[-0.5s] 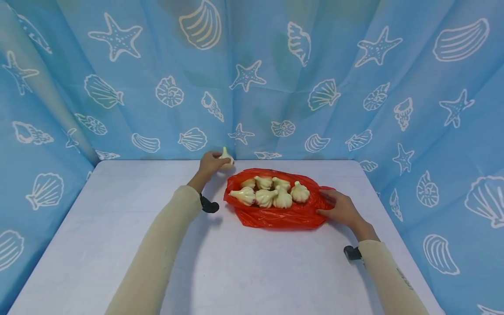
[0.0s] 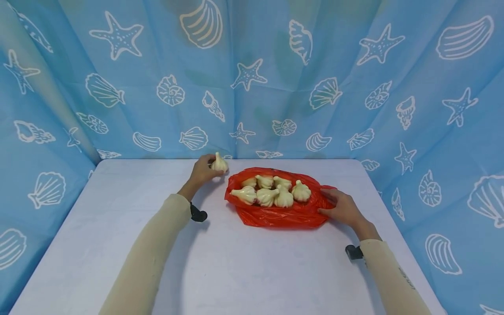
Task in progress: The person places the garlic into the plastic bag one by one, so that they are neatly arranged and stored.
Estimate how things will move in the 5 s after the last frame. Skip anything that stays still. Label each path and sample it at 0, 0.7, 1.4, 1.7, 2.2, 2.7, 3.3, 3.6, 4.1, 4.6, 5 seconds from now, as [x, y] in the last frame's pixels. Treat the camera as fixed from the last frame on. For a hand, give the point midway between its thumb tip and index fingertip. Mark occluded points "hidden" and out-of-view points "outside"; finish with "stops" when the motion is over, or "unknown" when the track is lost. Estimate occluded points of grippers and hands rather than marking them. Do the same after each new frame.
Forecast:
white garlic bulb: [220, 164] [224, 160] [260, 153] [278, 160] [302, 185] [323, 205] [322, 202] [322, 201] [315, 203] [308, 204] [305, 201]
left hand: [226, 164] [229, 160] [264, 153] [282, 161] [304, 184] [314, 200] [323, 201] [324, 201] [318, 202] [311, 203] [309, 199]

